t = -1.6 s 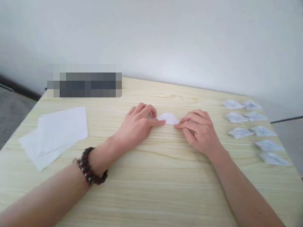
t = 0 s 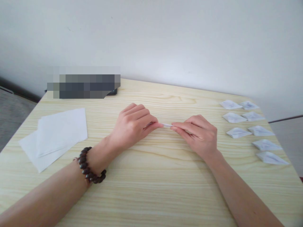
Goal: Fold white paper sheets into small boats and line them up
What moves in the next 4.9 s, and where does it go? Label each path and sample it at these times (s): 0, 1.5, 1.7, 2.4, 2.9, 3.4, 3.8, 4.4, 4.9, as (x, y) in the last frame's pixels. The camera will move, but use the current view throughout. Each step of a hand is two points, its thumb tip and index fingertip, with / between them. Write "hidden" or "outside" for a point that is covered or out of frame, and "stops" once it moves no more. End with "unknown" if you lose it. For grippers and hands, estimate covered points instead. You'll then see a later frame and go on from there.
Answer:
folded white paper: (166, 126) (167, 131) (165, 133) (166, 132) (164, 131) (165, 132) (165, 129) (160, 128) (162, 125)
left hand: (162, 124)/(155, 125) (164, 131)/(162, 133) (166, 135)/(165, 134) (165, 133)/(148, 138) (160, 128)/(144, 137) (161, 134)/(162, 128) (158, 123)/(159, 126) (164, 136)/(163, 128) (160, 125)/(162, 125)
right hand: (174, 128)/(172, 127) (174, 131)/(170, 132) (173, 133)/(170, 134) (172, 132)/(173, 132) (176, 127)/(176, 132) (178, 128)/(183, 137) (177, 130)/(174, 124) (176, 129)/(175, 130) (174, 132)/(173, 131)

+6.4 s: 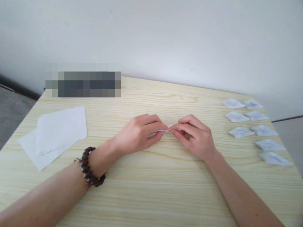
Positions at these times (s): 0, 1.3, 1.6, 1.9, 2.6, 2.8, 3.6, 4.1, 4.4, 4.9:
folded white paper: (162, 130) (163, 120) (163, 120) (161, 128) (154, 131) (152, 132) (152, 131) (155, 135) stops
left hand: (163, 132)/(168, 131) (155, 122)/(164, 116) (155, 120)/(161, 119) (167, 131)/(168, 129) (166, 132)/(167, 132) (167, 132)/(167, 133) (169, 133)/(165, 138) (168, 138)/(166, 140) stops
right hand: (173, 131)/(170, 130) (181, 125)/(176, 126) (181, 124)/(178, 124) (176, 128)/(174, 128) (175, 129)/(173, 130) (174, 133)/(171, 134) (175, 137)/(173, 136) (172, 138)/(173, 144) (171, 140)/(173, 144) (175, 141)/(174, 144)

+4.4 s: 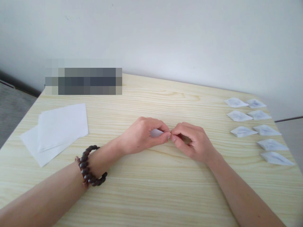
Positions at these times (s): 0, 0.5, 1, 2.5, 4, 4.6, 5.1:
folded white paper: (155, 133) (155, 132) (168, 121) (176, 128) (186, 132) stops
left hand: (169, 136)/(167, 137) (169, 135)/(167, 137) (167, 126)/(164, 122) (166, 126)/(165, 125) (167, 131)/(168, 129) (167, 130)/(169, 131) (170, 129)/(170, 130)
right hand: (172, 138)/(174, 142) (176, 139)/(175, 142) (187, 127)/(191, 132) (178, 133)/(177, 131) (175, 132)/(175, 132) (175, 133)/(175, 134) (175, 133)/(174, 136)

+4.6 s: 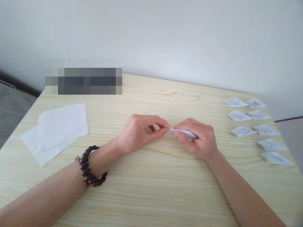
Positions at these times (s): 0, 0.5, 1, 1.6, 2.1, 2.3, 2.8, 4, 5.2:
folded white paper: (187, 134) (186, 134) (185, 137) (185, 136) (182, 128) (180, 124) (173, 130) (170, 131) (167, 134)
left hand: (166, 130)/(169, 130) (169, 129)/(170, 130) (170, 134)/(169, 136) (167, 130)/(166, 132) (167, 126)/(164, 130) (171, 128)/(168, 123) (171, 127)/(169, 124) (166, 131)/(170, 123) (162, 129)/(164, 129)
right hand: (175, 133)/(174, 134) (175, 133)/(174, 135) (174, 134)/(172, 136) (173, 133)/(171, 136) (177, 128)/(175, 125) (180, 126)/(182, 115) (173, 138)/(173, 125) (172, 134)/(178, 135) (172, 131)/(175, 137)

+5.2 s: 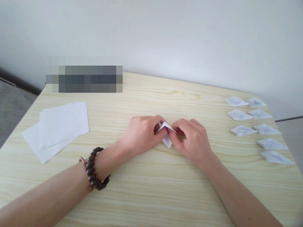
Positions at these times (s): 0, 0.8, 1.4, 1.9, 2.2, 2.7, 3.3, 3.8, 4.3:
folded white paper: (167, 132) (162, 120) (167, 130) (168, 126) stops
left hand: (162, 128)/(164, 127) (168, 127)/(166, 116) (166, 129)/(174, 125) (168, 125)/(171, 120) (167, 124)/(173, 117) (170, 127)/(170, 119) (171, 129)/(171, 119) (170, 128)/(170, 121) (170, 126)/(170, 123)
right hand: (172, 130)/(174, 136) (178, 129)/(172, 123) (172, 131)/(171, 124) (179, 130)/(170, 125) (179, 131)/(170, 124) (175, 129)/(175, 125) (175, 129)/(173, 125) stops

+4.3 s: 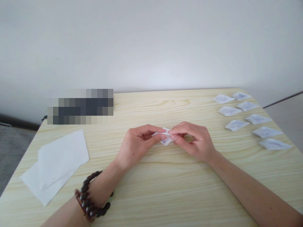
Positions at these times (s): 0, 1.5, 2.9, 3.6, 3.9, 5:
left hand: (168, 136)/(167, 132) (165, 132)/(164, 127) (167, 135)/(164, 129) (162, 140)/(164, 132) (161, 138)/(165, 132) (159, 134)/(161, 134)
right hand: (174, 137)/(170, 136) (172, 130)/(173, 129) (173, 131)/(175, 131) (168, 140)/(166, 133) (170, 137)/(166, 136) (171, 132)/(170, 134)

